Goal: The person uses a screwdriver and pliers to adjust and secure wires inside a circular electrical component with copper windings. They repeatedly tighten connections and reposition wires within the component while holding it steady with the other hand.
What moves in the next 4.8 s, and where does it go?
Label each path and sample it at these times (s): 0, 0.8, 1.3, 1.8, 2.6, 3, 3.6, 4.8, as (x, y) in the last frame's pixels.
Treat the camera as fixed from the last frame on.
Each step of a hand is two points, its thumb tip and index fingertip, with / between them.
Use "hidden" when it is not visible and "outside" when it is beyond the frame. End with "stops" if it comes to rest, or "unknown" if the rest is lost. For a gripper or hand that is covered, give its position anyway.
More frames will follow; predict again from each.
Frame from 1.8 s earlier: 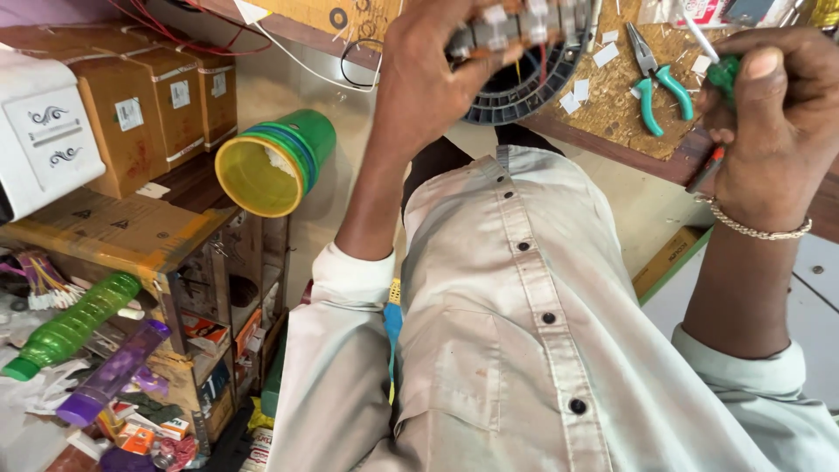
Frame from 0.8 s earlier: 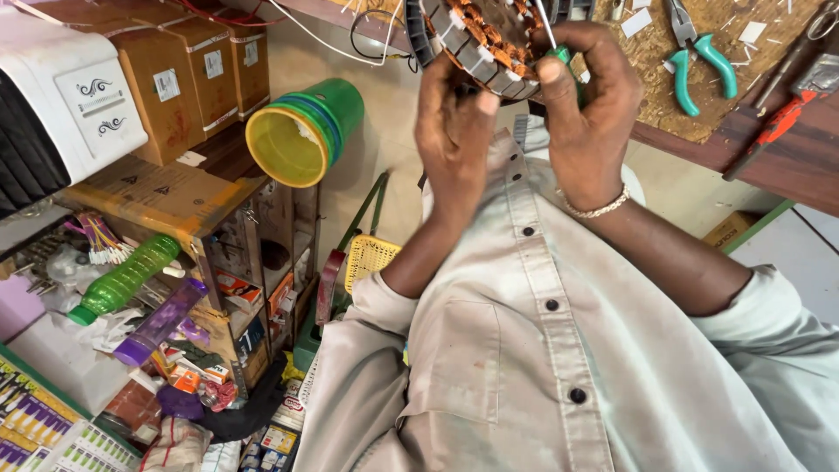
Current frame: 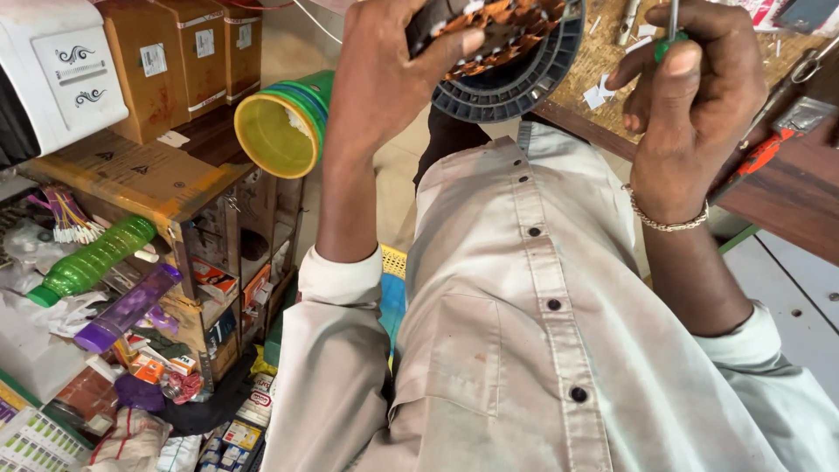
round stator with copper windings: (488, 29) (509, 25) (501, 33) (507, 27) (505, 30) (500, 27) (501, 31) (501, 19)
green-handled screwdriver: (673, 43) (677, 46) (764, 58) outside (556, 2) (551, 17) (668, 8) outside
left hand: (477, 36)/(450, 5) (498, 37)/outside (495, 29)/outside (505, 32)/outside (510, 35)/(478, 10) (507, 31)/outside (507, 28)/outside (502, 26)/outside
right hand: (689, 53)/(658, 49) (683, 48)/(688, 25) (738, 92)/(767, 40) (685, 5)/outside (517, 31)/outside (509, 26)/(509, 27) (623, 45)/outside outside

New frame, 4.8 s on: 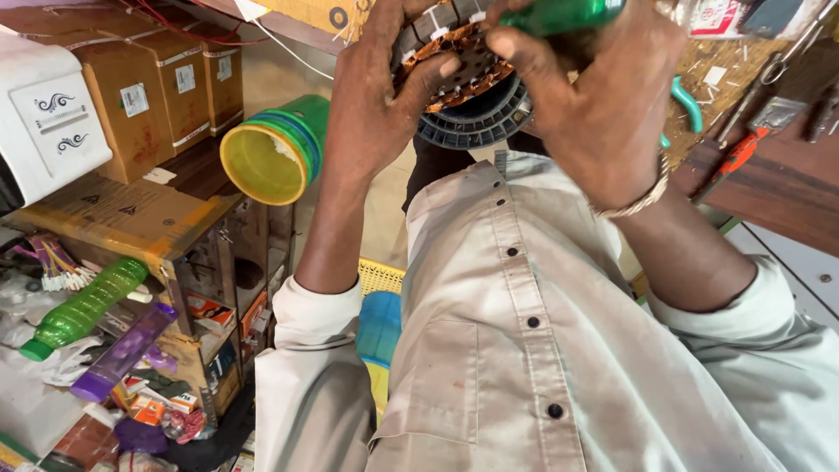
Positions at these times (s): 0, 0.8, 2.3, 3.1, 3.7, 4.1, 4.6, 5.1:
round stator with copper windings: (455, 55) (462, 67) (395, 81) (443, 55) (454, 40) (446, 36) (444, 38) (457, 27)
green-handled screwdriver: (544, 17) (609, 68) (648, 53) (648, 66) (591, 52) (584, 20) (560, 23) (549, 80)
left hand: (457, 61)/outside (459, 78)/outside (406, 102)/(362, 65) (444, 61)/(418, 17) (461, 55)/outside (457, 49)/outside (459, 43)/(427, 11) (456, 37)/outside
right hand: (501, 40)/(529, 20) (535, 72)/(571, 55) (651, 56)/(638, 59) (612, 71)/(638, 50) (531, 66)/(581, 31) (529, 55)/(563, 24) (493, 47)/(527, 22) (483, 76)/(537, 54)

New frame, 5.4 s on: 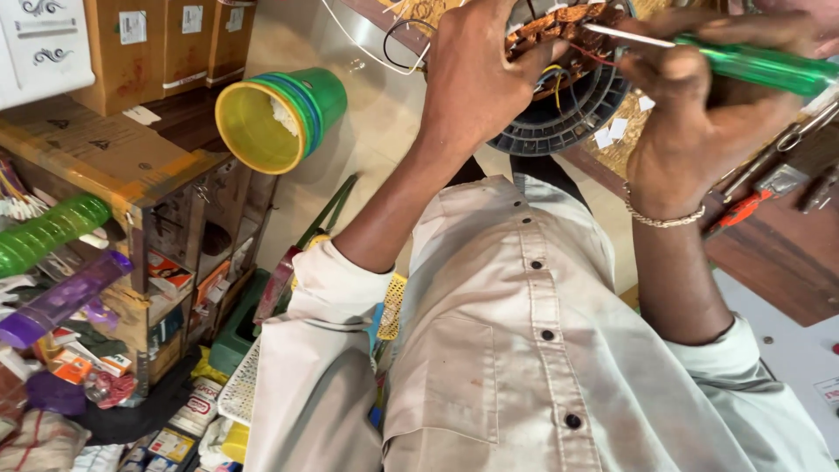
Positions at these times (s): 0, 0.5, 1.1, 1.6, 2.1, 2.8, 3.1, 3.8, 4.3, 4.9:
round stator with copper windings: (557, 29) (557, 30) (560, 31) (559, 30) (551, 29) (558, 30) (555, 31) (556, 35) (559, 46) (555, 35)
green-handled screwdriver: (721, 58) (695, 68) (678, 86) (662, 97) (704, 40) (681, 77) (700, 45) (718, 15) (728, 23) (673, 21)
right hand: (679, 54)/(719, 35) (642, 65)/(704, 39) (626, 85)/(685, 56) (612, 98)/(667, 71) (662, 39)/(704, 14) (626, 82)/(684, 53) (659, 42)/(693, 21) (687, 7)/(700, 9) (696, 17)/(722, 5) (619, 65)/(648, 30)

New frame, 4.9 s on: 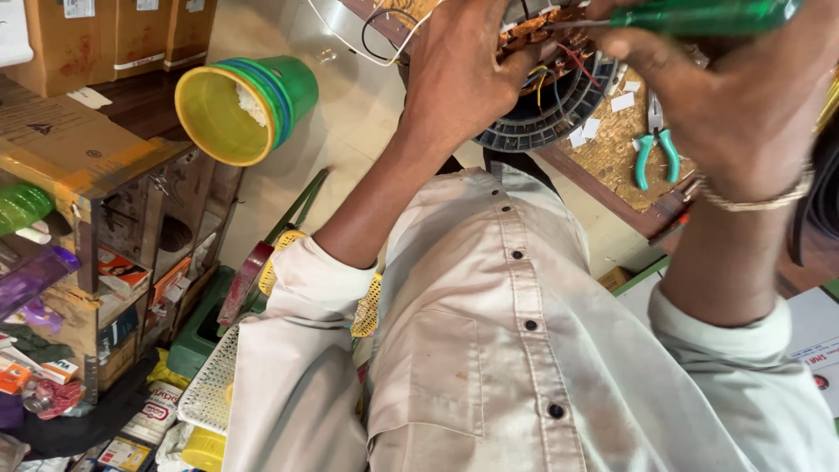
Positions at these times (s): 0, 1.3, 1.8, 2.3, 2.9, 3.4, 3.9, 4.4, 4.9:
round stator with copper windings: (544, 29) hidden hidden (520, 63) (579, 53) (576, 37) (582, 35) (576, 36) (577, 41)
small white insulation paper strip: hidden hidden hidden hidden (686, 97) (616, 44) (598, 48) (597, 60) (590, 58)
right hand: (614, 61)/(643, 26) (666, 120)/(658, 131) (636, 106)/(648, 119) (687, 98)/(699, 93) (706, 92)/(714, 95) (631, 45)/(643, 46) (623, 51)/(625, 47) (625, 57)/(619, 49) (602, 53)/(615, 59)

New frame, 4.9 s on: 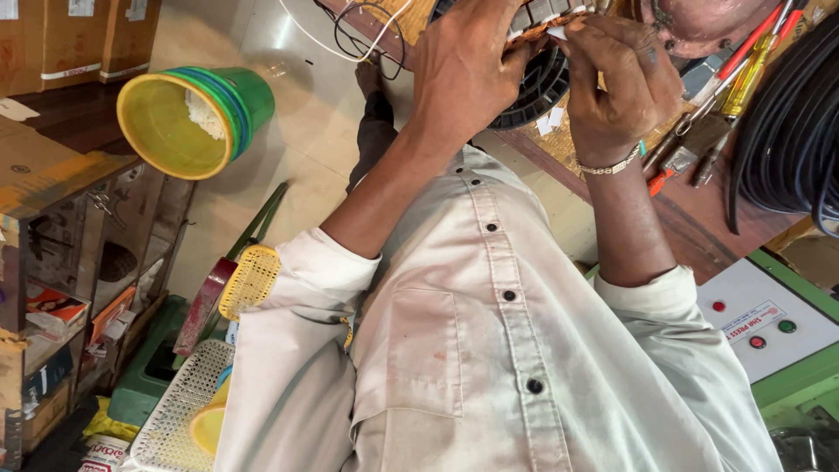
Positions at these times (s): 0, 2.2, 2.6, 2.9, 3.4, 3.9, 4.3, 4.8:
round stator with copper windings: (540, 18) (534, 20) (549, 45) (544, 47) (549, 43) (543, 36) (550, 29) (568, 28)
left hand: (532, 42)/outside (519, 47)/outside (544, 76)/(527, 21) (547, 69)/(530, 2) (547, 61)/(527, 10) (541, 45)/outside (557, 48)/(539, 12) (568, 52)/(548, 18)
right hand: (565, 27)/(579, 29) (548, 42)/(560, 37) (564, 67)/(604, 37) (559, 66)/(596, 43) (558, 65)/(587, 41) (562, 55)/(585, 30) (570, 55)/(601, 7) (586, 51)/(618, 3)

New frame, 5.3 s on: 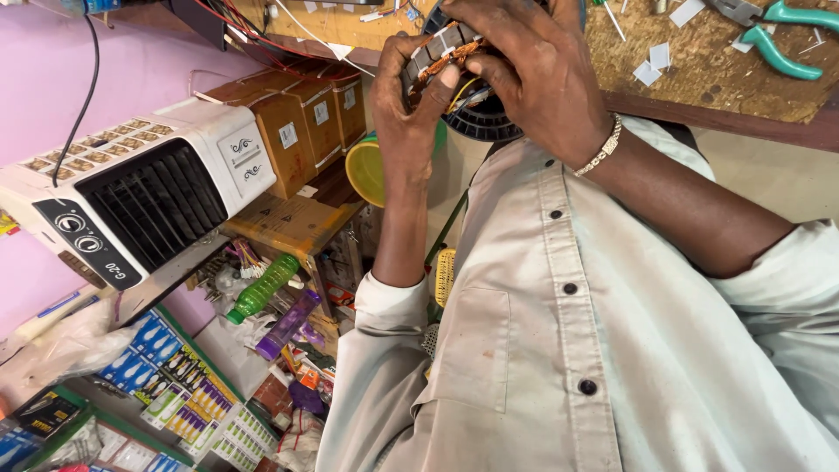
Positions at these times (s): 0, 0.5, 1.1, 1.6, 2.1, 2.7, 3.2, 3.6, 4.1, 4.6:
round stator with copper windings: (448, 55) (447, 59) (453, 78) (464, 56) (472, 48) (471, 56) (475, 71) (480, 85) (497, 76) (518, 81)
green-handled screwdriver: (604, 7) (604, 7) hidden hidden (560, 31) (478, 38) (492, 99) (550, 139) (588, 154) hidden
left hand: (456, 72)/(439, 52) (448, 89)/(431, 52) (452, 84)/(429, 49) (460, 55)/(440, 18) (469, 40)/(450, 11) (478, 42)/(462, 22) unknown
right hand: (482, 59)/(460, 6) (487, 63)/(496, 17) (652, 25)/(637, 20) outside (542, 52)/(523, 28) (495, 57)/(458, 54) (469, 116)/(448, 84) (516, 141)/(517, 107) (556, 151)/(573, 126) (576, 141)/(598, 113)

